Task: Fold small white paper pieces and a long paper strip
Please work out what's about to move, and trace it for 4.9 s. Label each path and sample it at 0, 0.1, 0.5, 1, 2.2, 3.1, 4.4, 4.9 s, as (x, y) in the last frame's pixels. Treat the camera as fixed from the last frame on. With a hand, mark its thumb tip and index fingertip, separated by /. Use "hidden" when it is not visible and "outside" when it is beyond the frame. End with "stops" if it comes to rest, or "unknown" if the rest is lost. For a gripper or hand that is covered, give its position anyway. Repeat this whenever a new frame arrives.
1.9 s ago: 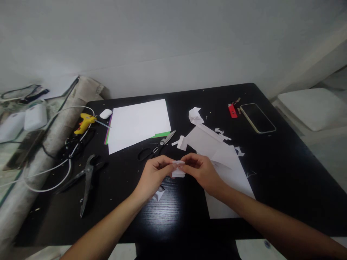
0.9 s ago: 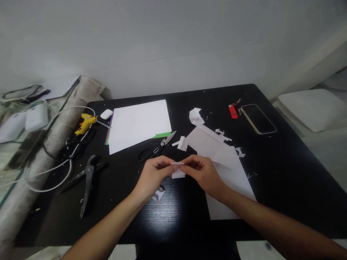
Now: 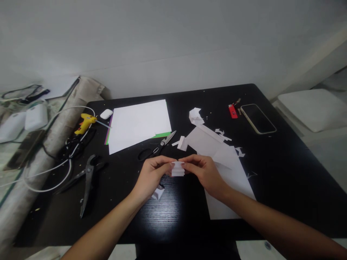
left hand: (175, 163)/(178, 162) (175, 163)/(178, 162) (178, 164)/(177, 164) (177, 165)/(177, 167) (177, 163)/(175, 165) (178, 165)/(176, 168) (175, 166)/(178, 159) (180, 173)/(178, 160)

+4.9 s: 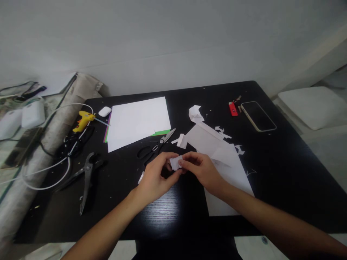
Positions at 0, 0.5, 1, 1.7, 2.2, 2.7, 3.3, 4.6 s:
left hand: (179, 170)/(178, 158) (175, 163)/(175, 163) (174, 164)/(175, 158) (176, 165)/(175, 159) (175, 162)/(174, 164) (174, 163)/(174, 165) (174, 164)/(175, 166) (173, 161)/(173, 164)
right hand: (177, 161)/(178, 162) (177, 164)/(178, 165) (177, 164)/(178, 164) (176, 163)/(177, 162) (174, 165)/(176, 166) (175, 166)/(177, 167) (177, 163)/(177, 165) (177, 167)/(177, 169)

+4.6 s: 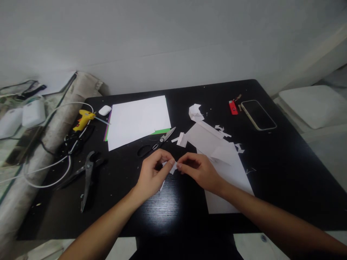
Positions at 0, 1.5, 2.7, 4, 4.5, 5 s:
small folded white paper piece: (172, 167) (176, 163) (176, 161) (175, 157) (177, 158) (178, 159)
left hand: (173, 159)/(173, 163) (174, 159)/(176, 160) (176, 159)/(177, 162) (175, 157)/(174, 152) (176, 161)/(175, 153) (177, 160)/(174, 159)
right hand: (176, 165)/(177, 168) (182, 160)/(178, 159) (176, 160)/(178, 159) (176, 162)/(178, 157) (177, 163)/(178, 154) (177, 160)/(181, 158)

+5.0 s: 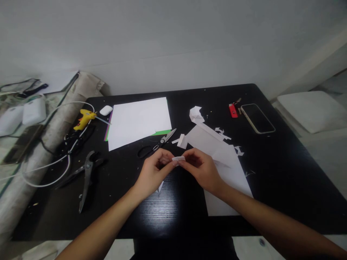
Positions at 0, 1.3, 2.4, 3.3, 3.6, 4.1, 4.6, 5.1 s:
left hand: (178, 161)/(174, 160) (176, 163)/(174, 157) (175, 163)/(175, 165) (173, 161)/(173, 161) (174, 160)/(173, 158) (175, 161)/(170, 151) (175, 161)/(170, 151) (176, 163)/(176, 163)
right hand: (178, 161)/(182, 159) (177, 166)/(179, 155) (180, 165)/(179, 155) (182, 164)/(180, 149) (181, 165)/(179, 153) (178, 162)/(182, 152) (178, 162)/(180, 159) (179, 162)/(179, 160)

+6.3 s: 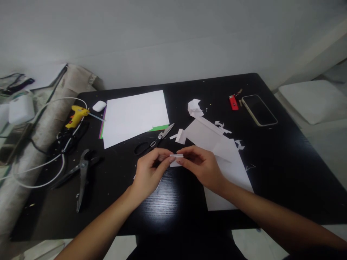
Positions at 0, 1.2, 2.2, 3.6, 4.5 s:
right hand: (176, 160)/(177, 153) (177, 157)/(177, 157) (177, 159)/(177, 159) stops

